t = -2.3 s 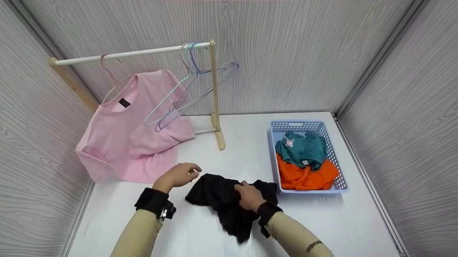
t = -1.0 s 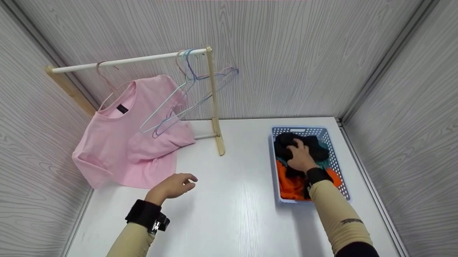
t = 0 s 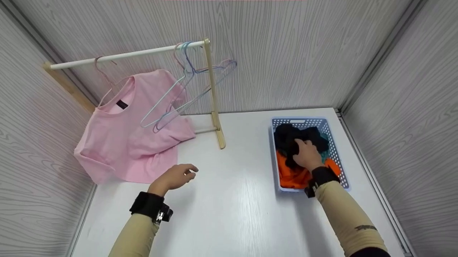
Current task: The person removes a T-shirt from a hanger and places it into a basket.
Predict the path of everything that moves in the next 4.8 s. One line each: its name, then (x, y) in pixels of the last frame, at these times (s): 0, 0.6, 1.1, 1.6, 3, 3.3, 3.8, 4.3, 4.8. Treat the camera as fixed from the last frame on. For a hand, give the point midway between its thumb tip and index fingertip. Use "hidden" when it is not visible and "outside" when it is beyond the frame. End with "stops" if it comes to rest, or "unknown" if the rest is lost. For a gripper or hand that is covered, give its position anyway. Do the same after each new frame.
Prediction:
pink T-shirt: (130, 131) (130, 131) (130, 131) hidden (135, 148) (133, 162) (132, 164) (156, 165) (202, 163)
pink hanger: (117, 90) (117, 90) (117, 90) hidden (119, 121) (127, 140) (131, 146) (159, 147) (210, 136)
left hand: (192, 170) (178, 144) (114, 119) unknown
right hand: (291, 145) (269, 150) (256, 156) (257, 164) (255, 173) (252, 174) (250, 175) (245, 168) (249, 138)

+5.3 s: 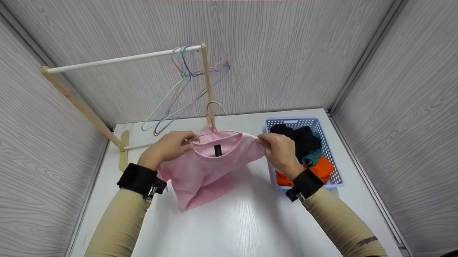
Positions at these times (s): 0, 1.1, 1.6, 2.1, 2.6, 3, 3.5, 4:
pink hanger: (215, 136) (199, 142) (199, 142) (200, 146) stops
left hand: (193, 138) (184, 141) (183, 141) (189, 143) (195, 144) (194, 150) stops
right hand: (255, 136) (269, 139) (275, 136) (258, 141) (252, 145) (271, 142) stops

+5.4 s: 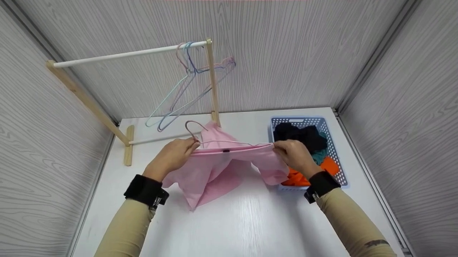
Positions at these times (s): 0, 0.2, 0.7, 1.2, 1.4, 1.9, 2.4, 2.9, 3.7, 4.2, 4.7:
pink T-shirt: (216, 166) (216, 165) (218, 168) (219, 173) (220, 173) (217, 174) (216, 174) (214, 180) (217, 191) stops
pink hanger: (205, 144) (204, 145) (210, 143) (224, 133) (227, 128) (229, 118) (223, 116) (221, 115) (198, 129) (179, 114) (190, 83)
left hand: (195, 144) (195, 144) (198, 142) (212, 129) (216, 125) (217, 113) (214, 110) (213, 107) (200, 111) (172, 99) (183, 75)
right hand: (271, 145) (273, 142) (264, 145) (238, 152) (233, 158) (219, 171) (215, 178) (216, 196) (229, 172) (248, 168) (251, 172)

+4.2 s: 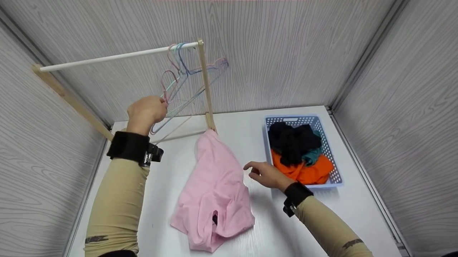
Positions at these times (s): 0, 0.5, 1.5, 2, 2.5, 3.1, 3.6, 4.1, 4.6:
pink T-shirt: (213, 196) (213, 196) (213, 196) (212, 193) (236, 192) (233, 195) (269, 154) (308, 143) (304, 152)
pink hanger: (172, 116) (182, 84) (187, 84) (185, 89) stops
left hand: (165, 101) (175, 77) (177, 75) (185, 113) (193, 154) (192, 164) (188, 158) (187, 160) (191, 165)
right hand: (244, 169) (246, 172) (241, 178) (222, 200) (237, 184) (235, 191) (268, 135) (317, 125) (303, 160)

